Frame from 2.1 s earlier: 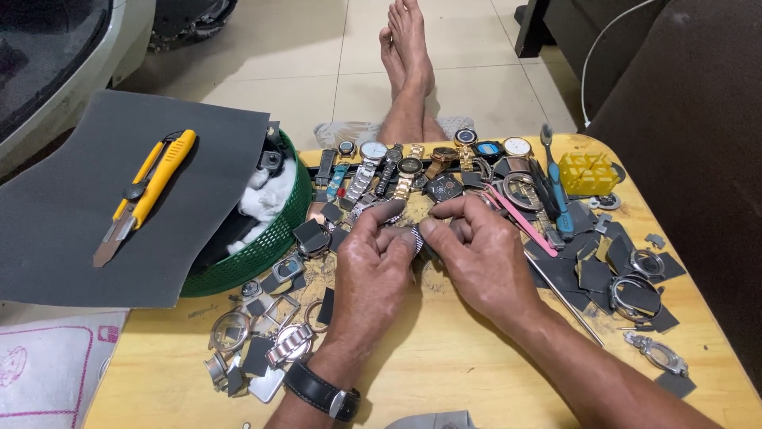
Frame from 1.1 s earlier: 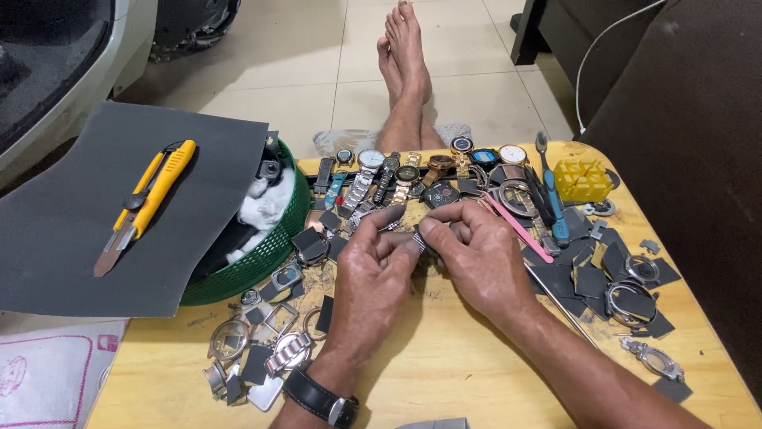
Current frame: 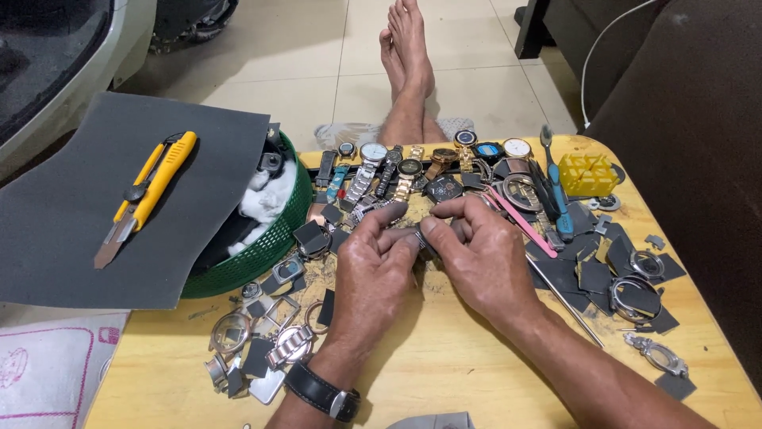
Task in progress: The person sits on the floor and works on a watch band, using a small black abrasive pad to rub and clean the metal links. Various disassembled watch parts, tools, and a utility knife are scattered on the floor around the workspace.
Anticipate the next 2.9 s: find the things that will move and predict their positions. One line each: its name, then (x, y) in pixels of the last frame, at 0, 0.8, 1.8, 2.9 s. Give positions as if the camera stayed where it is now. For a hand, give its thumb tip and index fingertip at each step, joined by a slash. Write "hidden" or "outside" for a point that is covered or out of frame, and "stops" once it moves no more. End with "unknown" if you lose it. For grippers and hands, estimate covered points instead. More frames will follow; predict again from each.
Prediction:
left hand: (414, 245)/(408, 207) (407, 229)/(426, 247) stops

